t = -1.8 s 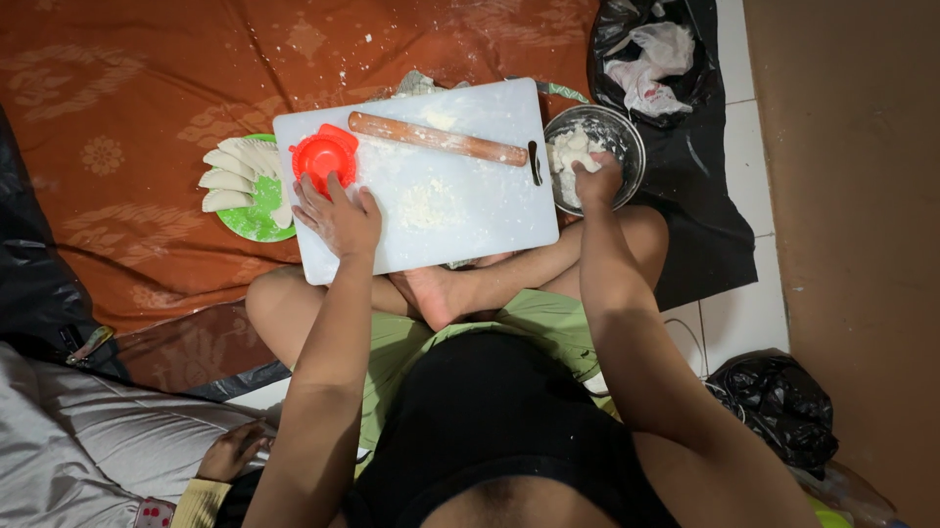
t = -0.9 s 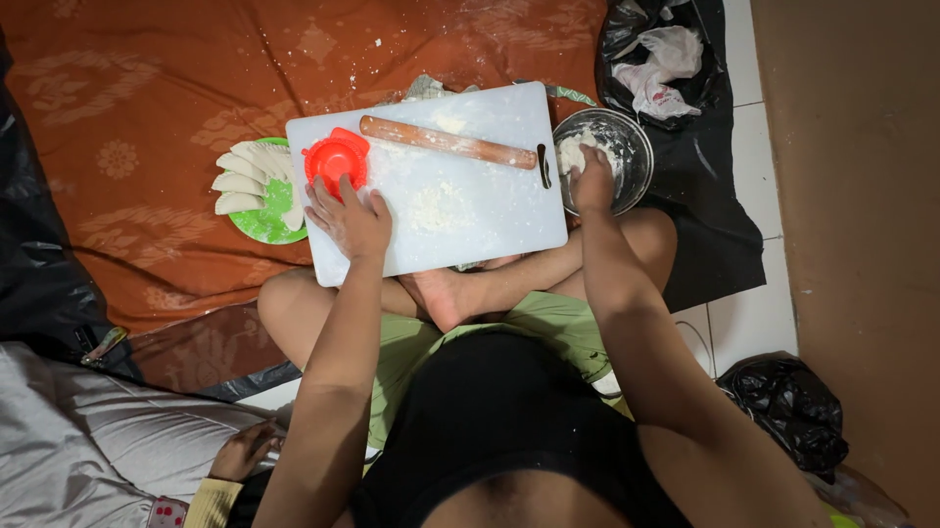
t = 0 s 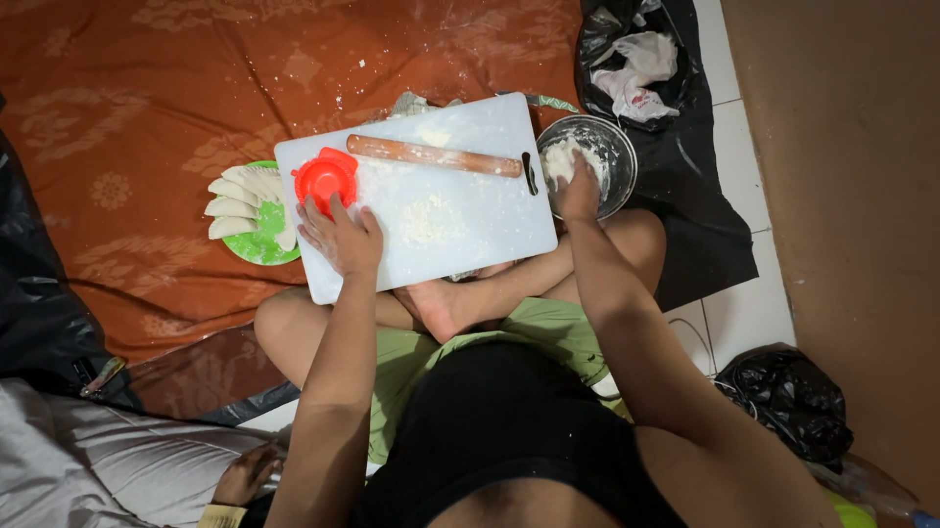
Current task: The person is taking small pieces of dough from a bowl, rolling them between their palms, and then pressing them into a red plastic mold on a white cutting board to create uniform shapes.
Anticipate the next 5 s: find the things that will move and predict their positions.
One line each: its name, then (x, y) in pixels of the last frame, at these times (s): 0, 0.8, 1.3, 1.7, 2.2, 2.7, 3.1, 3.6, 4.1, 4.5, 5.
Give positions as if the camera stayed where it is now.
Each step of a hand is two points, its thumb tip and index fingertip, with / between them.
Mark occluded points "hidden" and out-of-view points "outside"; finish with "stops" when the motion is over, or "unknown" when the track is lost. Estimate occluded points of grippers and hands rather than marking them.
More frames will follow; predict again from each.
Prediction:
small piece of white dough: (566, 166) (565, 158) (560, 165) (559, 165) (556, 163) (560, 167) (561, 161) (582, 161) (584, 163) (587, 173) (584, 177)
right hand: (560, 176)/(575, 150) (552, 156)/(567, 163) (555, 180)/(564, 149) (555, 179)/(561, 159) (553, 175)/(557, 159) (557, 183)/(570, 156) (558, 169)/(564, 152) (563, 181)/(568, 156) (577, 163)/(589, 150) (602, 153)/(588, 153) (590, 151)/(588, 161)

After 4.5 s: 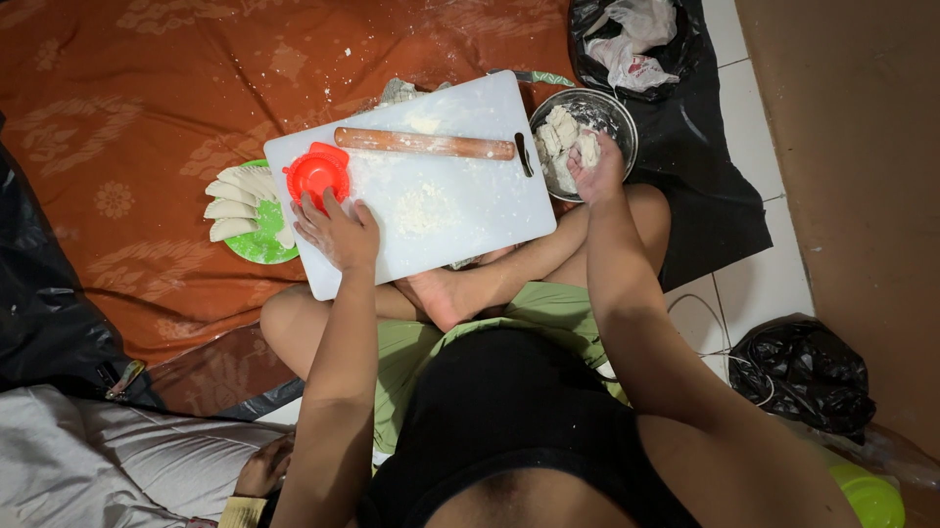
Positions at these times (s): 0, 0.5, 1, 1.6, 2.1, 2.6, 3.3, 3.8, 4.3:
right hand: (602, 129)/(588, 130) (588, 128)/(587, 138) (591, 136)/(592, 138) (574, 154)/(573, 158) (575, 162)/(576, 159) (604, 120)/(597, 128) (585, 150)/(596, 136) (593, 127)/(597, 148) (614, 121)/(591, 128)

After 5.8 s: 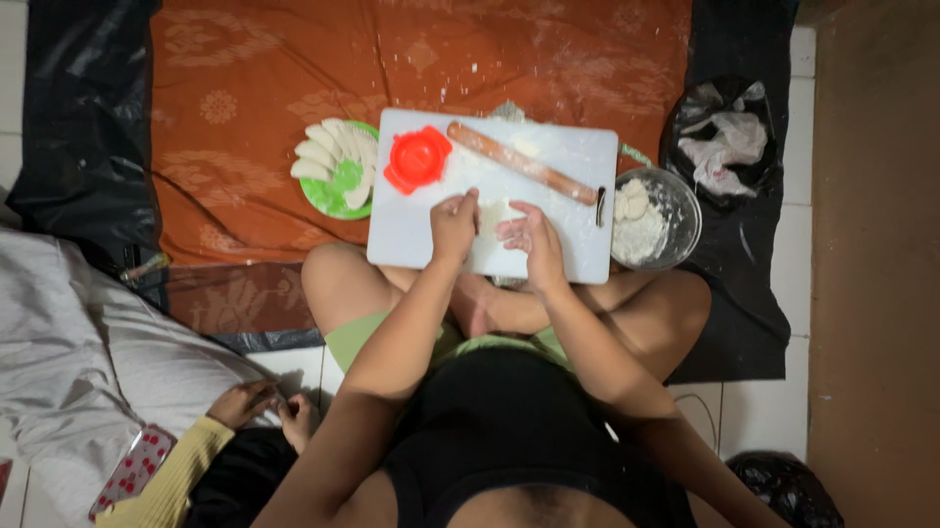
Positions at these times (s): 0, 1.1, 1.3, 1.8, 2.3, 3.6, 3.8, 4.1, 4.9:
small piece of white dough: (476, 219) (526, 238) (484, 231) (510, 230) hidden (549, 220) (560, 236) (483, 209) (552, 225)
left hand: (473, 191)/(477, 214) (491, 219)/(493, 208) (495, 219)/(498, 218) (501, 201)/(503, 216) (525, 222)/(523, 218) (535, 198)/(535, 203) (537, 209)/(533, 202) (496, 199)/(501, 196) (526, 192)/(521, 199)
right hand: (538, 212)/(513, 202) (541, 205)/(534, 211) (528, 224)/(525, 206) (527, 233)/(510, 221) (541, 207)/(540, 239) (552, 198)/(546, 215) (583, 198)/(569, 213) (542, 216)/(525, 188) (538, 207)/(537, 226)

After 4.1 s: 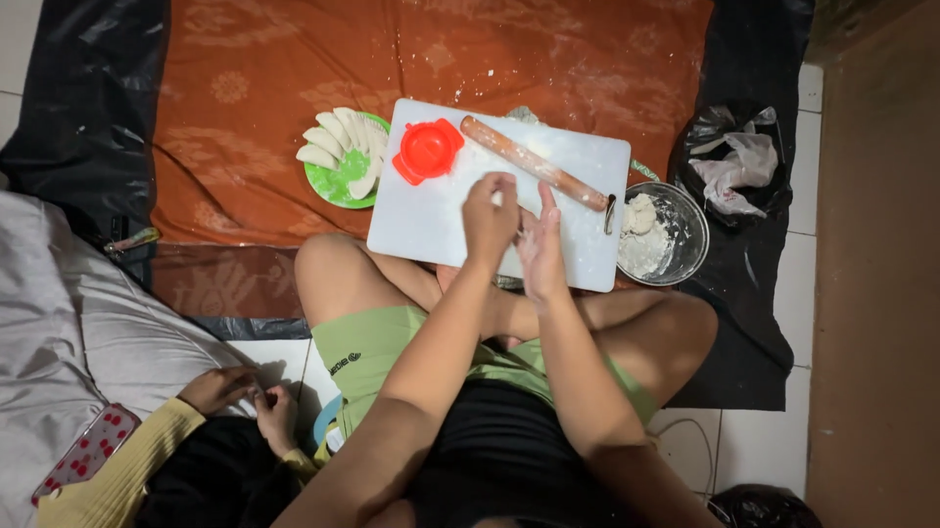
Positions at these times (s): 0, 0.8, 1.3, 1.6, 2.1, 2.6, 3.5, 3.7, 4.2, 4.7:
small piece of white dough: (496, 198) (564, 225) (498, 198) (492, 206) (503, 213) (523, 228) (522, 228) (530, 226) (567, 240) (510, 232)
left hand: (512, 188)/(517, 187) (543, 184)/(535, 196) (517, 188)/(509, 185) (484, 176)/(490, 192) (511, 204)/(511, 201) (512, 186)/(518, 199) (507, 192)/(522, 212) (509, 186)/(531, 206) (526, 224)/(524, 224) (520, 211)/(530, 225)
right hand: (558, 209)/(542, 183) (552, 206)/(549, 225) (554, 212)/(534, 197) (594, 221)/(553, 192) (568, 221)/(537, 204) (547, 226)/(520, 215) (592, 256)/(567, 221) (573, 263)/(548, 220) (553, 217)/(551, 239) (584, 247)/(551, 216)

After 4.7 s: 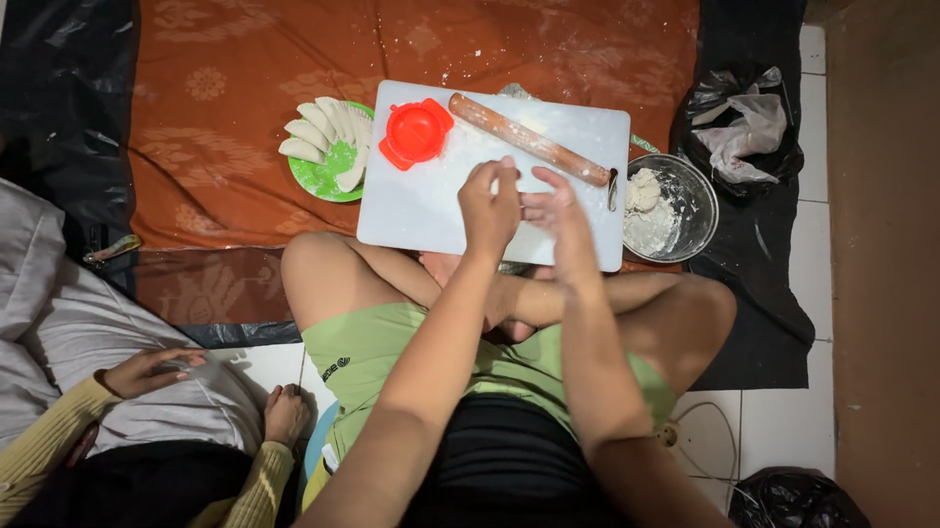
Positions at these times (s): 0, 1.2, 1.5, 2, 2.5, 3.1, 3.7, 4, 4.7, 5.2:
small piece of white dough: (498, 186) (492, 176) (492, 193) (564, 211) (477, 178) (547, 209) (495, 175) (493, 193) (567, 206) (487, 184)
left hand: (506, 162)/(518, 178) (502, 161)/(501, 173) (472, 150)/(493, 172) (527, 160)/(523, 168) (483, 157)/(498, 169) (519, 150)/(528, 159) (507, 166)/(509, 162) (469, 148)/(499, 172) (541, 160)/(547, 161) (477, 152)/(488, 183)
right hand: (576, 188)/(540, 167) (570, 181)/(536, 161) (564, 201)/(527, 173) (581, 174)/(571, 182) (563, 173)/(533, 156) (573, 189)/(545, 184) (564, 173)/(531, 149) (559, 191)/(523, 168) (606, 171)/(573, 196) (545, 184)/(519, 167)

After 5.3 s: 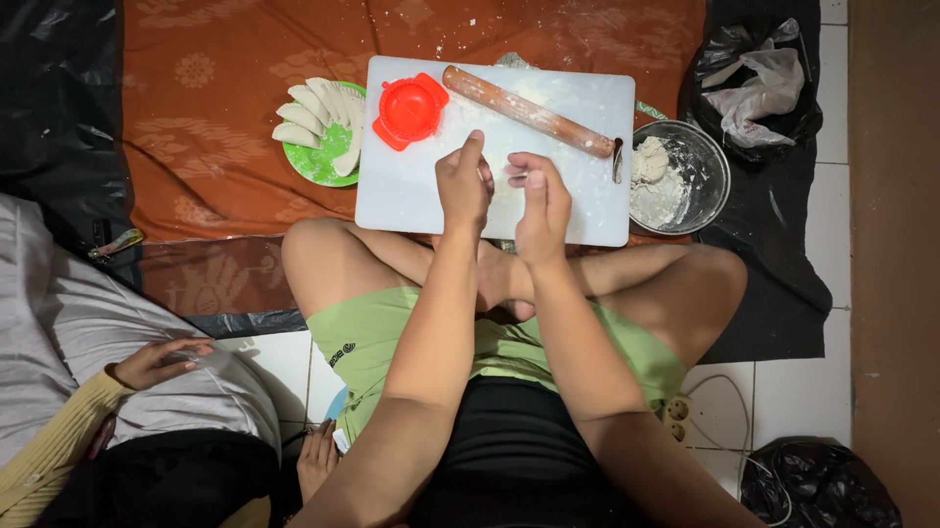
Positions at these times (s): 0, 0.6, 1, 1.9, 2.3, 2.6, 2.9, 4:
small piece of white dough: (482, 173) (581, 190) (506, 170) (577, 208) (524, 163) (479, 173) (518, 199) (493, 190)
left hand: (473, 133)/(483, 175) (529, 151)/(526, 161) (519, 147)/(518, 147) (537, 157)/(535, 168) (525, 159)/(519, 147) (485, 148)/(491, 170) (494, 147)/(510, 170) (484, 152)/(495, 190)
right hand: (539, 171)/(509, 155) (561, 162)/(562, 182) (564, 160)/(547, 145) (595, 173)/(575, 208) (594, 168)/(554, 159) (572, 182)/(526, 163) (548, 196)/(509, 177) (569, 186)/(528, 169)

